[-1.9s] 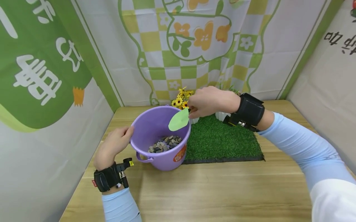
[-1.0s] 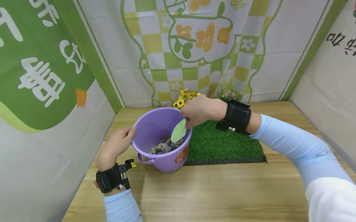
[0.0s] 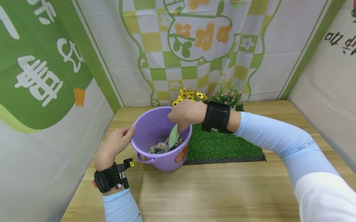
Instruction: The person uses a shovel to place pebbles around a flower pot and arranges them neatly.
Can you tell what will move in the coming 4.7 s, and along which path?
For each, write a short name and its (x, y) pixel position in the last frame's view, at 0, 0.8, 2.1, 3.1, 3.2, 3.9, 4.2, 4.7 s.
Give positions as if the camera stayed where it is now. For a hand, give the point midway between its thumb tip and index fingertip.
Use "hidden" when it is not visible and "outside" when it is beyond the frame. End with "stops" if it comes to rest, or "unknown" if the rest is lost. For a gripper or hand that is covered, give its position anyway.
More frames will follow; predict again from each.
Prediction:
small light green shovel: (174, 136) hidden hidden hidden hidden (175, 143) (173, 143) (168, 143)
right hand: (175, 128) (178, 130) (179, 131) (178, 132) (177, 133) (176, 138) (173, 141) (170, 140)

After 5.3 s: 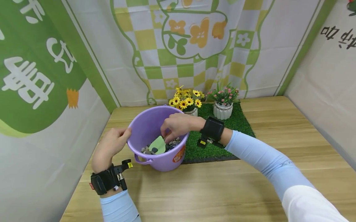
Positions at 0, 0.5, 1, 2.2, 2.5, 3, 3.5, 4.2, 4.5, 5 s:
small light green shovel: (159, 145) (157, 144) (156, 141) (159, 129) (164, 126) (173, 124) (178, 123) (185, 120) (188, 119) (195, 117)
scoopful of gray and tan pebbles: (152, 150) (149, 150) (146, 147) (149, 133) (154, 130) (163, 127) (168, 126) (176, 123) (178, 122) (185, 120)
right hand: (162, 140) (162, 138) (163, 135) (169, 126) (173, 124) (181, 122) (187, 122) (195, 118) (198, 117) (204, 116)

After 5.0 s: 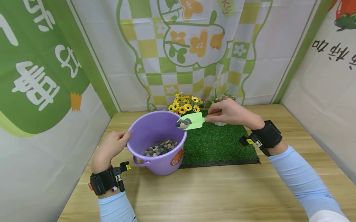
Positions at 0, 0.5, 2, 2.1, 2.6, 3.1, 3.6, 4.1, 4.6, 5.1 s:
small light green shovel: (193, 121) (199, 120) (222, 116) (223, 117) (225, 115) (227, 120) (227, 121) (229, 122) (231, 125) (233, 127)
scoopful of gray and tan pebbles: (184, 123) (189, 122) (212, 116) (214, 117) (215, 115) (217, 119) (218, 119) (220, 121) (222, 123) (226, 126)
right hand: (202, 120) (208, 120) (230, 118) (231, 118) (232, 118) (233, 122) (233, 123) (234, 124) (236, 127) (236, 129)

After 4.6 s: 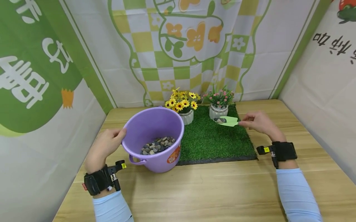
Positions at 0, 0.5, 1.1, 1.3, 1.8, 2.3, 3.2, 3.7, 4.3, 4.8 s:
small light green shovel: (229, 121) (231, 124) (232, 126) (233, 125) (235, 124) (237, 122) (248, 118) (250, 122) (236, 121) (230, 113)
scoopful of gray and tan pebbles: (220, 120) (224, 123) (224, 125) (225, 124) (228, 123) (226, 122) (223, 124) stops
right hand: (234, 124) (234, 125) (235, 127) (236, 127) (239, 126) (240, 125) (251, 122) (255, 124) (245, 123) (241, 115)

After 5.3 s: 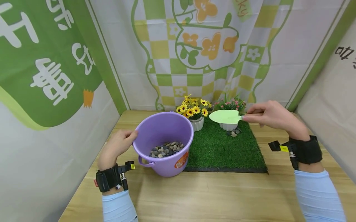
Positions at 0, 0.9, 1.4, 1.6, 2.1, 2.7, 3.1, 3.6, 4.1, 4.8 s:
small light green shovel: (226, 117) (211, 114) (199, 118) (196, 118) (189, 119) (182, 123) (179, 126) (173, 131) (171, 133) (167, 136)
right hand: (239, 118) (223, 114) (211, 117) (208, 116) (201, 117) (193, 120) (189, 123) (181, 127) (178, 128) (173, 130)

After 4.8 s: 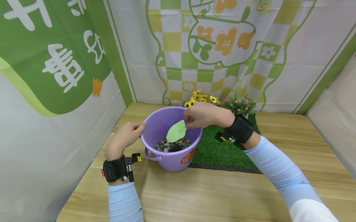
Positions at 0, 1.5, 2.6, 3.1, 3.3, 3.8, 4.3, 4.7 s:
small light green shovel: (177, 131) (183, 140) (182, 143) (178, 143) (178, 144) (174, 145) (169, 144) (168, 143)
right hand: (183, 126) (184, 132) (181, 138) (180, 139) (181, 140) (177, 143) (171, 143) (172, 142)

